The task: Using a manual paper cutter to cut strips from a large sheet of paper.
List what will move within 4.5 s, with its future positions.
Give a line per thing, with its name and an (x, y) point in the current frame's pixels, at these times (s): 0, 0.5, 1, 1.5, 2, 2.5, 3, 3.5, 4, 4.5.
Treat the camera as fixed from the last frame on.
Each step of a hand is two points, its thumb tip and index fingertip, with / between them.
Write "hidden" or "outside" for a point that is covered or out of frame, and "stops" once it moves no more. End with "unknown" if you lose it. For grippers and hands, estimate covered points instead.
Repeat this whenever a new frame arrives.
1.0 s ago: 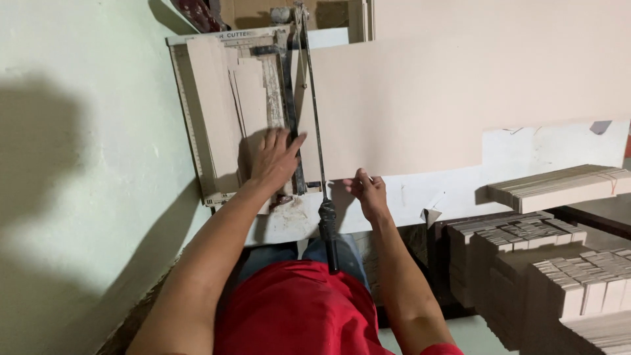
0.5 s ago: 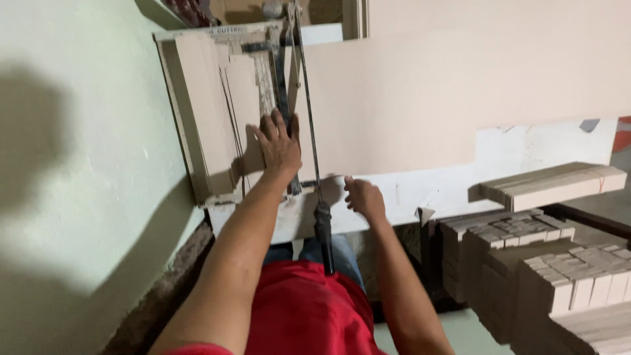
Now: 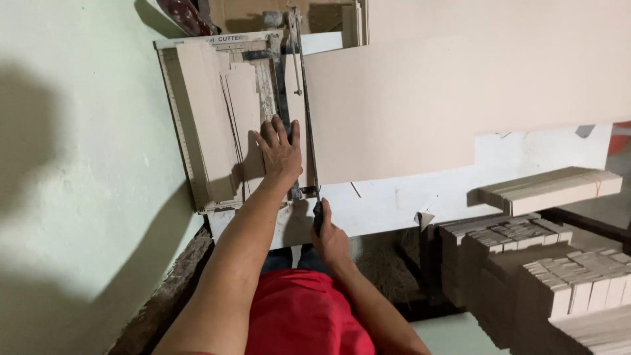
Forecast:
large beige paper sheet: (454, 101) (454, 101) (454, 101) (483, 107) (454, 102) stops
paper cutter blade arm with black handle: (317, 182) (320, 186) (322, 192) (321, 198) (321, 198) (316, 184) (320, 203) stops
narrow beige paper strip: (297, 113) (299, 119) (307, 125) (246, 143) (238, 129) stops
narrow beige paper strip: hidden hidden hidden hidden hidden (296, 115) (300, 126) (251, 129) (252, 123) (252, 123)
left hand: (300, 170)/(297, 126) (301, 171)/(297, 127) (298, 165)/(318, 141) (269, 196)/(273, 185) (305, 176)/(295, 138) (300, 175)/(297, 127) (306, 186)/(316, 169) (267, 198)/(269, 196) (268, 196)/(273, 192) (268, 192)/(278, 190)
right hand: (317, 230)/(329, 202) (319, 239)/(329, 206) (315, 245)/(338, 205) (390, 178)/(386, 181) (358, 178)/(355, 187) (315, 232)/(328, 203) (328, 236)/(343, 204) (313, 204)/(311, 179) (333, 208)/(314, 194) (336, 206)/(304, 185)

